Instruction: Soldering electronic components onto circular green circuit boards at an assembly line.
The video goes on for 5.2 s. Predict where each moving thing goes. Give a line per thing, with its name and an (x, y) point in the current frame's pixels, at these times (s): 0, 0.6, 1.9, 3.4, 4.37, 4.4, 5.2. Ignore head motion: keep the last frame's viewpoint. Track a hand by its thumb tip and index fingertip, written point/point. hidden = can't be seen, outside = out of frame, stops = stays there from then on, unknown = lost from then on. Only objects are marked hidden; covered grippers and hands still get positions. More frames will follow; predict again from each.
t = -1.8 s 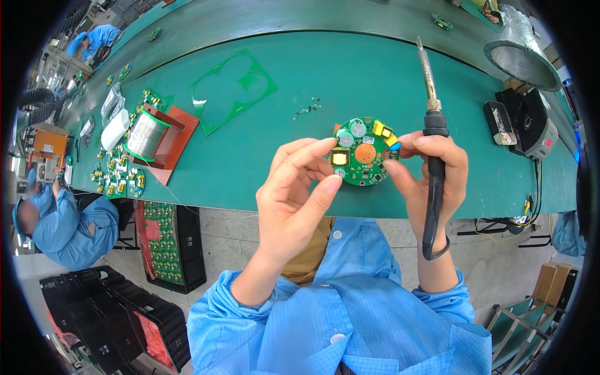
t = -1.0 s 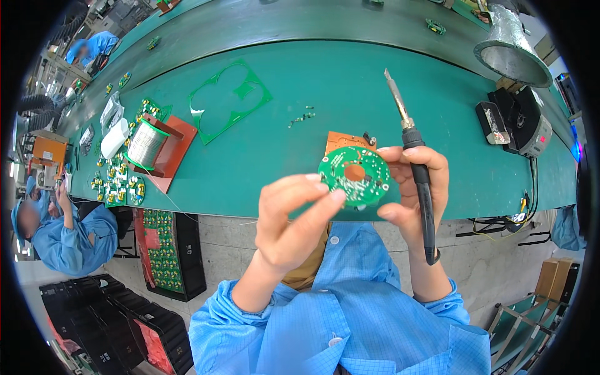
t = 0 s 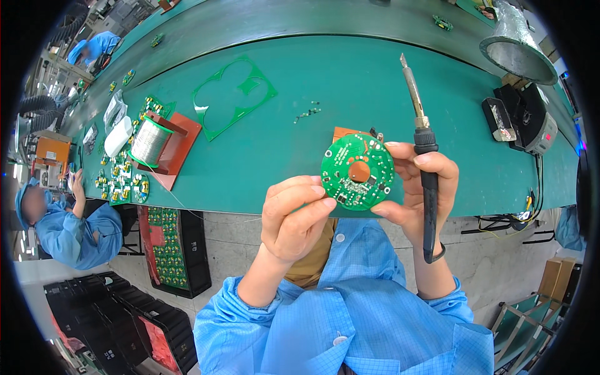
black-handled soldering iron: (426, 143) (421, 140) (446, 153) (452, 159) (443, 150) (440, 150) (434, 152)
round green circuit board: (358, 172) (357, 169) (346, 118) (365, 8) stops
round green circuit board: (140, 187) (140, 187) (140, 187) (148, 186) (412, 176) (410, 177) (401, 179)
tiny black leaded component: hidden hidden hidden hidden (295, 118) (295, 118) (301, 105)
left hand: (330, 193)/(332, 201) (333, 194)/(333, 198) (322, 106)/(336, 91) (161, 186)/(141, 181) (289, 117)/(285, 112) (290, 115)/(286, 111) (293, 105)/(296, 101)
right hand: (368, 216)/(416, 159) (368, 212)/(413, 153) (413, 185)/(434, 155) (443, 164)/(445, 151) (420, 174)/(433, 156) (418, 173)/(431, 156) (410, 177)/(422, 161)

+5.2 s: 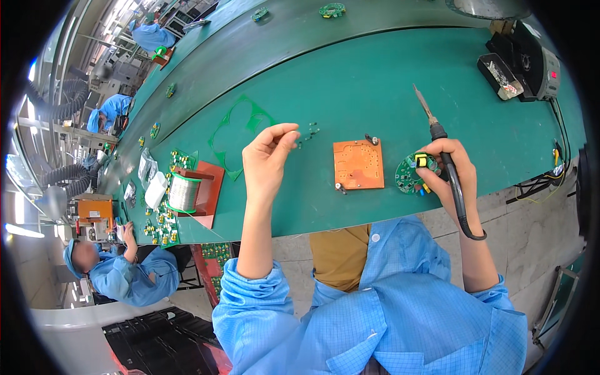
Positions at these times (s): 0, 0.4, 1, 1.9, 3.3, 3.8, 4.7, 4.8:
black-handled soldering iron: (440, 137) (438, 135) (437, 135) (436, 137) (442, 130) (441, 127) (422, 146) (416, 141)
round green circuit board: (416, 173) (415, 172) (413, 173) (414, 173) (424, 165) (423, 163) (401, 174) (397, 174)
tiny black leaded component: (299, 131) (341, 164) (348, 174) (348, 176) hidden hidden hidden hidden
left hand: (292, 133)/(295, 129) (331, 166)/(333, 161) (339, 173)/(341, 168) (342, 187)/(342, 169) (367, 179)/(359, 167) (368, 179)/(360, 172) (342, 172)/(336, 167) (339, 176)/(333, 173)
right hand: (424, 170)/(429, 150) (421, 168)/(427, 148) (419, 169)/(426, 148) (419, 170)/(426, 148) (424, 149)/(427, 127) (425, 147)/(428, 126) (409, 167)/(412, 147) (403, 167)/(409, 146)

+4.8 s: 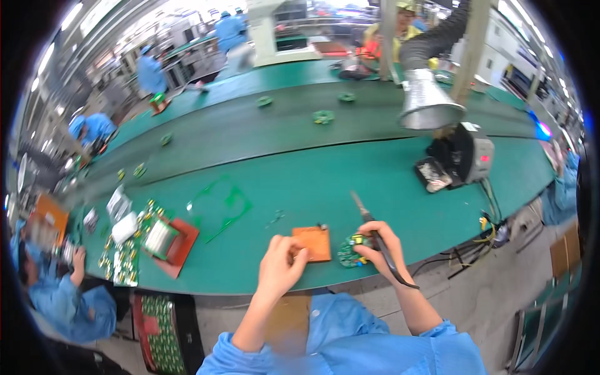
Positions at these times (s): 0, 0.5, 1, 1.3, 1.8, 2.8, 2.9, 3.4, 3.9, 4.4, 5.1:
black-handled soldering iron: (371, 227) (363, 206) (341, 206) (339, 197) (343, 194) (344, 214) (344, 214) (347, 217) (342, 216) (335, 216) (319, 215)
round green circuit board: (354, 251) (344, 235) (330, 239) (309, 220) (307, 227) (317, 243) stops
left hand: (306, 250)/(301, 247) (298, 253)/(293, 249) (324, 236)/(318, 233) (287, 221)/(289, 219) (288, 230)/(287, 217) (304, 251)/(300, 233) (304, 251)/(301, 232) (305, 247)/(306, 229) (305, 247)/(306, 229) (305, 244)/(305, 229) (305, 265)/(305, 258)
right hand: (359, 247)/(365, 230) (349, 233)/(356, 213) (332, 236)/(334, 215) (322, 229)/(329, 202) (332, 219)/(337, 197) (336, 242)/(333, 224) (336, 243)/(332, 225) (338, 243)/(335, 229) (335, 242)/(330, 227) (335, 242)/(326, 227) (319, 243)/(316, 229)

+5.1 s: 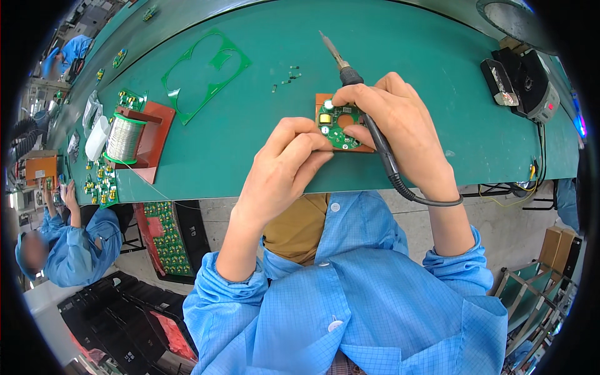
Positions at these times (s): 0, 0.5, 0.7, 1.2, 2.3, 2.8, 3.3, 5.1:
black-handled soldering iron: (353, 82) (357, 84) (353, 83) (373, 61) (500, 116) (373, 129) (364, 116) (410, 143)
thin silver solder wire: (183, 206) (183, 206) (183, 206) (183, 206) (183, 206) (217, 216) (216, 218) hidden
left hand: (326, 157)/(327, 146) (330, 146)/(327, 139) (337, 145)/(331, 125) (356, 144)/(341, 116) (305, 205)/(304, 191) (309, 210)/(309, 207) (297, 183)/(290, 177) unknown
right hand: (350, 126)/(347, 102) (351, 128)/(348, 102) (354, 125)/(351, 100) (367, 94)/(367, 76) (489, 121)/(491, 110) (368, 157)/(357, 148) (365, 145)/(354, 139) (433, 149)/(414, 141)

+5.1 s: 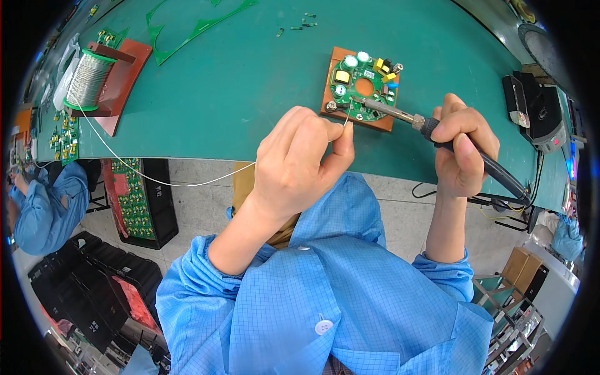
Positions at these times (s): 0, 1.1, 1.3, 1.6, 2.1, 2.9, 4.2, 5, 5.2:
black-handled soldering iron: (434, 130) (433, 121) (433, 121) (433, 121) (432, 124) (541, 165) (439, 133) (459, 68) (423, 37)
thin silver solder wire: hidden (188, 186) (189, 186) (190, 185) (189, 186) (172, 186) (187, 190) (134, 178) (134, 178)
right hand: (461, 143)/(437, 129) (461, 139)/(435, 126) (460, 139)/(435, 125) (461, 140)/(435, 126) (459, 142)/(432, 128) (532, 140)/(534, 132) (464, 137)/(439, 132) (456, 89)/(452, 63) (402, 64)/(411, 45)

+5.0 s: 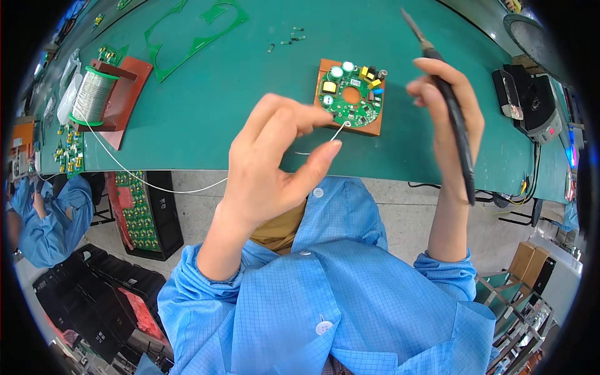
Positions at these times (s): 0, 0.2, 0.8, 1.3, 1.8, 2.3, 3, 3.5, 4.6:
black-handled soldering iron: (436, 66) (399, 41) (408, 67) (460, 87) (469, 98) (453, 92) (430, 79) (447, 27) (448, 101)
round green circuit board: (352, 95) (352, 95) (354, 96) (370, 101) (372, 108) (374, 120) (362, 109) outside outside
left hand: (326, 145)/(325, 117) (336, 148)/(333, 113) (327, 131)/(325, 82) (333, 138)/(319, 72) (335, 143)/(317, 79) (342, 151)/(344, 130) (336, 168)/(358, 154) (284, 143)/(297, 139) (277, 54)/(273, 47)
right hand: (433, 86)/(429, 62) (381, 69)/(388, 49) (378, 101)/(394, 82) (388, 119)/(437, 95) (390, 134)/(444, 112) (400, 145)/(442, 104) (372, 166)/(415, 90) (419, 20)/(437, 0) (428, 119)/(437, 105)

